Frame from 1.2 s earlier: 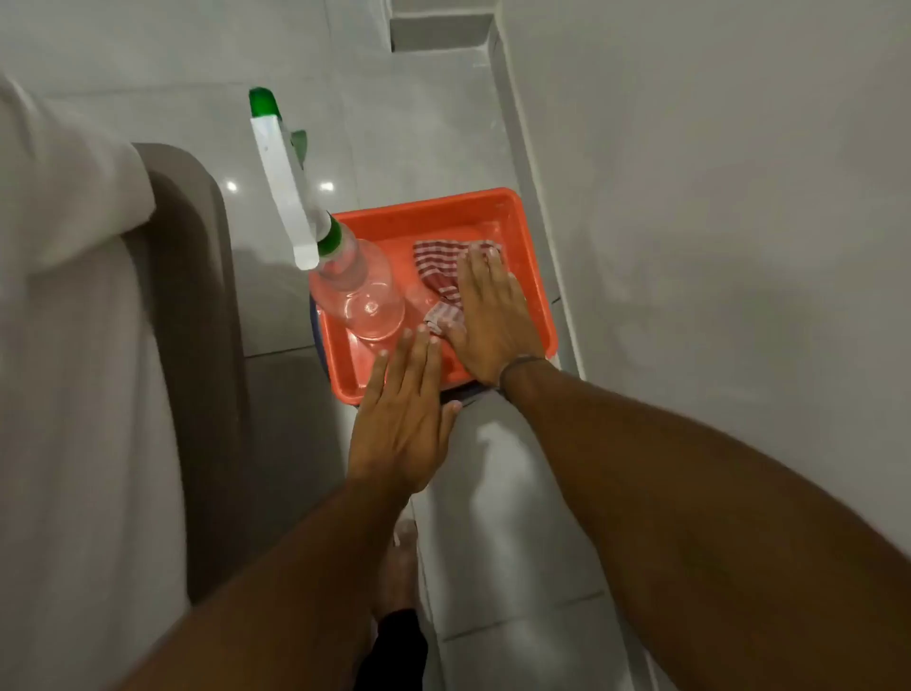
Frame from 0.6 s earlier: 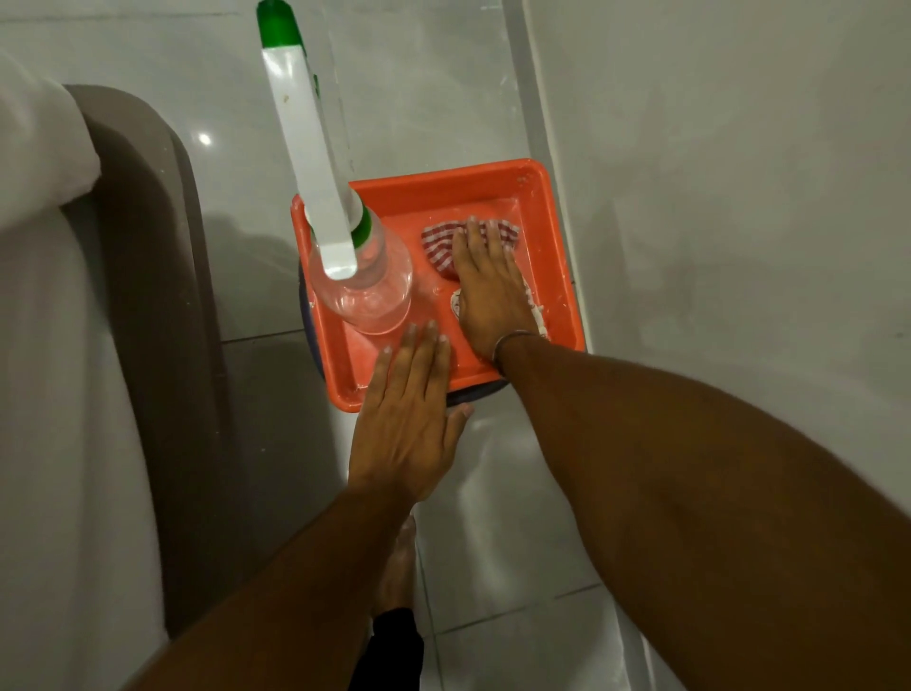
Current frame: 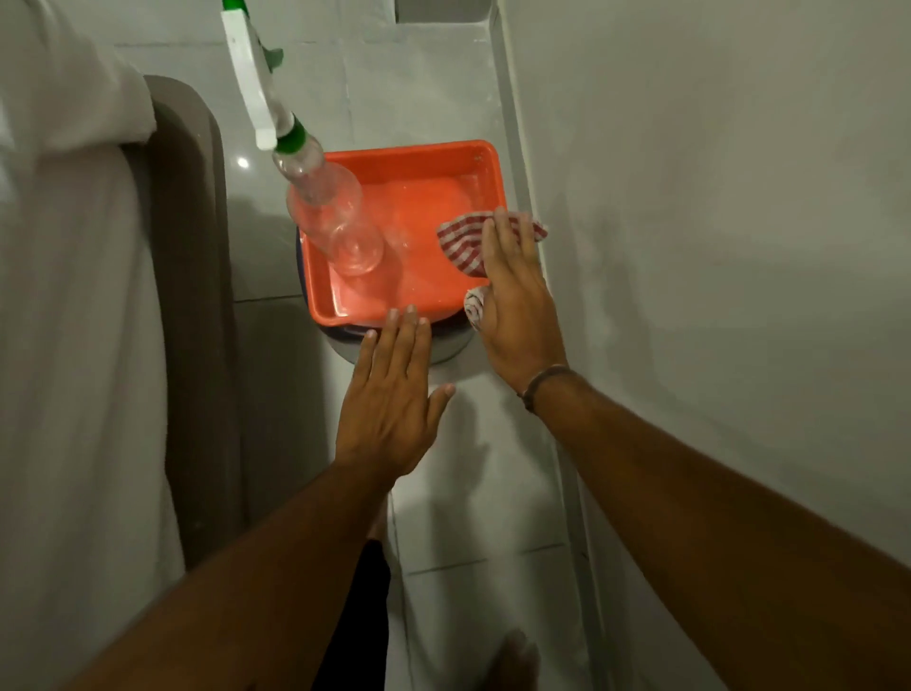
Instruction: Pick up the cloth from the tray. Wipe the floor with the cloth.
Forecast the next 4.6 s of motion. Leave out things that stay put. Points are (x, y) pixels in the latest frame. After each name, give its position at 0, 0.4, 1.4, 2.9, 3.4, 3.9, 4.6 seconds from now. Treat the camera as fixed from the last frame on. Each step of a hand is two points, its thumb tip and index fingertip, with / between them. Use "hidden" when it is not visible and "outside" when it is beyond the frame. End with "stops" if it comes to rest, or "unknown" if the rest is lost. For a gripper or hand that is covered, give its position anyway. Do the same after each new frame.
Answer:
red and white checkered cloth: (481, 252) (512, 476) (517, 402) (543, 545) (518, 386) (527, 450) (538, 532)
left hand: (447, 378)/(415, 318) (472, 522)/(443, 469) (465, 475)/(454, 439) stops
right hand: (475, 285)/(497, 222) (500, 503)/(524, 451) (512, 413)/(527, 386) (535, 556)/(551, 529) (511, 399)/(530, 373) (522, 468)/(537, 439) (530, 551)/(546, 519)

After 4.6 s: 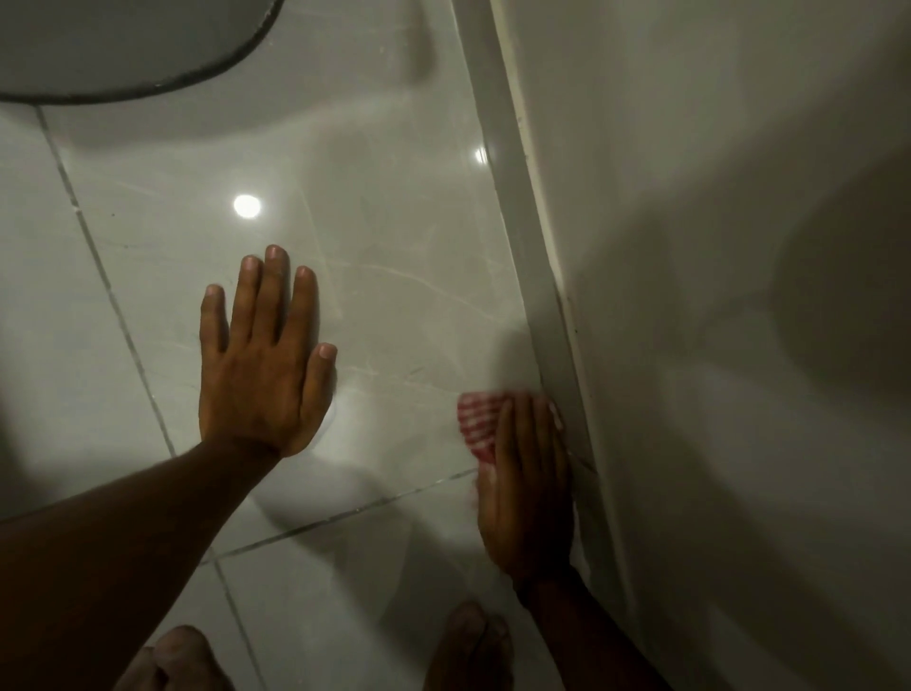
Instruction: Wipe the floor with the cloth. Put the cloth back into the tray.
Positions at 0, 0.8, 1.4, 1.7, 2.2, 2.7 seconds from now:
red and white checkered cloth: (495, 430) (477, 367) (516, 484) (534, 505) hidden hidden
left hand: (322, 343)/(290, 266) (319, 340)/(288, 264) (313, 350)/(273, 274) (61, 482)/outside unknown
right hand: (484, 465)/(510, 405) (475, 402)/(501, 337) (504, 528)/(530, 462) (530, 551)/(559, 429) unknown

